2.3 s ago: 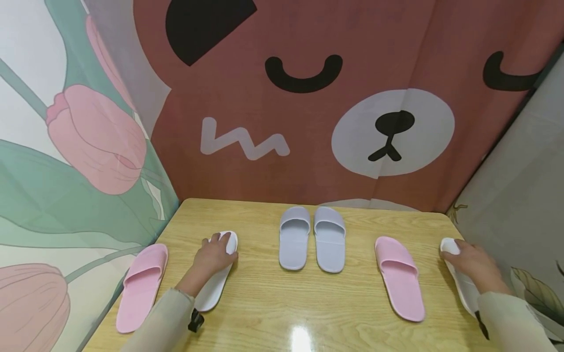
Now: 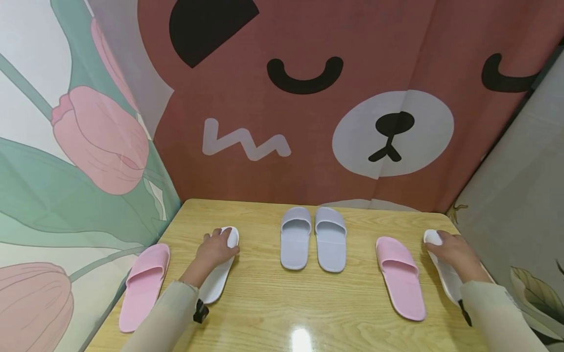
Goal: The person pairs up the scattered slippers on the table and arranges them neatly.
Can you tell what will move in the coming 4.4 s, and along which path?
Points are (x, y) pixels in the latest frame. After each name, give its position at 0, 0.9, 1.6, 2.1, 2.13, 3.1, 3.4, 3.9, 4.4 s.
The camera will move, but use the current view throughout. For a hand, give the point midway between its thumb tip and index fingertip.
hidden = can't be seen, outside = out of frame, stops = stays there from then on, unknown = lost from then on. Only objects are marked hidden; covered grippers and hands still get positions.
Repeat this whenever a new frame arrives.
white slipper: (219, 265) (219, 262) (220, 258) (221, 257) (221, 257) (222, 254) stops
white slipper: (445, 268) (436, 262) (427, 257) (420, 253) (419, 253) (410, 249) (405, 246) (398, 243) (390, 240)
left hand: (236, 240) (236, 236) (237, 233) (237, 231) stops
right hand: (438, 238) (430, 234) (420, 229) (413, 227) (412, 227) (401, 222) (397, 219) (390, 216) (383, 213)

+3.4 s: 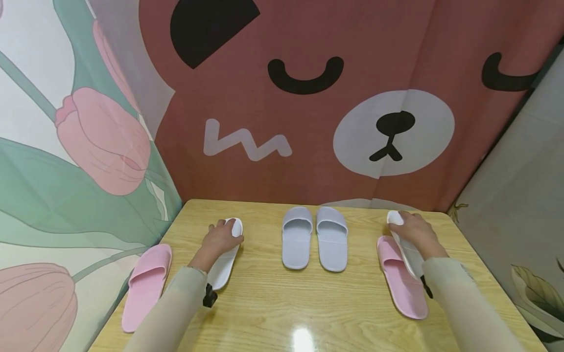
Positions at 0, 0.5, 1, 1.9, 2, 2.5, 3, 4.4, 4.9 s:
white slipper: (223, 254) (222, 253) (223, 252) (223, 250) (224, 250) (223, 250) (224, 248) (228, 245) (231, 244)
white slipper: (406, 245) (400, 242) (391, 239) (381, 236) (379, 235) (373, 233) (364, 232) (345, 230) (340, 229)
right hand: (398, 218) (392, 215) (384, 212) (373, 209) (372, 209) (364, 207) (356, 206) (336, 205) (332, 204)

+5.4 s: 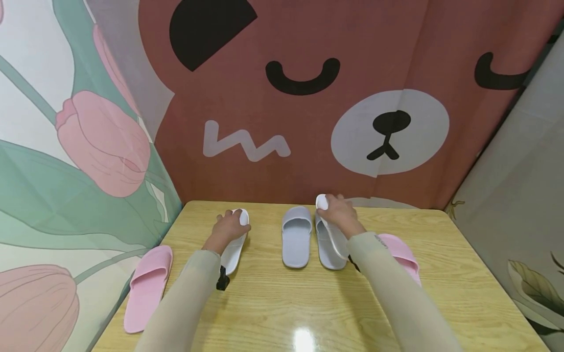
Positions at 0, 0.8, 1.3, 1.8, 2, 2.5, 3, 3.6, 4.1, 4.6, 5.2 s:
white slipper: (333, 227) (325, 227) (319, 225) (312, 225) (308, 225) (299, 224) (293, 224) (286, 225) (280, 225) (276, 227) (271, 229)
right hand: (325, 203) (316, 203) (310, 201) (303, 199) (300, 199) (291, 197) (284, 198) (276, 199) (272, 199) (268, 202) (266, 204)

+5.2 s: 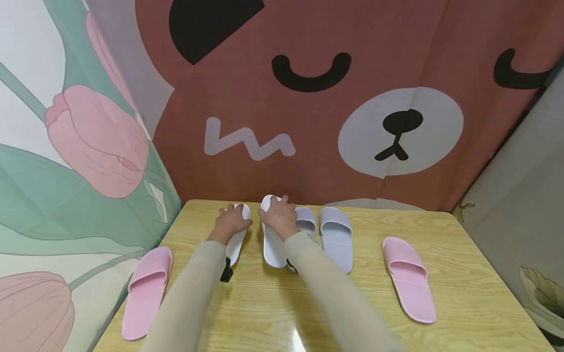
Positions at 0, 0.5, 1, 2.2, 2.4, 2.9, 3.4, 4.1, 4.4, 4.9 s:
white slipper: (275, 232) (270, 233) (268, 234) stops
right hand: (269, 205) (265, 207) (264, 208) (263, 212) stops

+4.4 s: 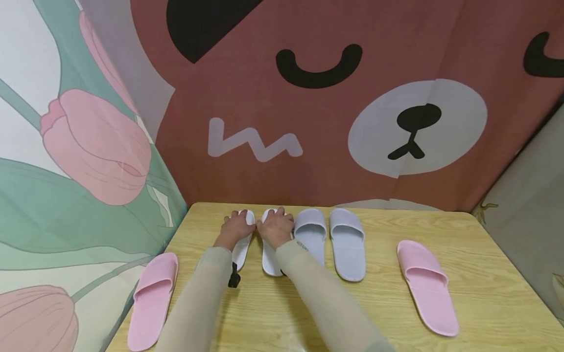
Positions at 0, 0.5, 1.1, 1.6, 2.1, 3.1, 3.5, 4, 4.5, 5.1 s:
right hand: (268, 219) (269, 219) (270, 219) (269, 218) (269, 219) (271, 218) (272, 217) (275, 216) (280, 215) (284, 216)

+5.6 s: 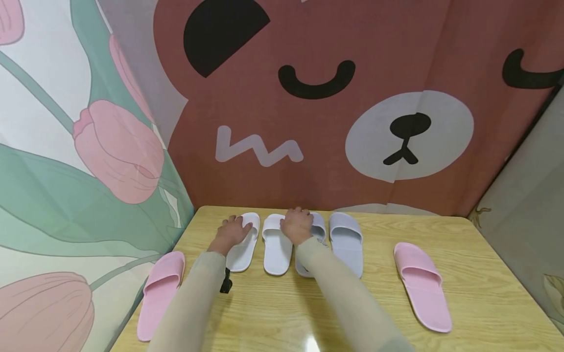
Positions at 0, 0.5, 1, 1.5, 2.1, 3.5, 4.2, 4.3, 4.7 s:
left hand: (248, 221) (245, 222) (243, 224) (242, 224) (239, 226) (230, 231) (223, 234) stops
right hand: (289, 218) (293, 217) (294, 217) (298, 216) (302, 216) (318, 214) (328, 216) (329, 216) (333, 218)

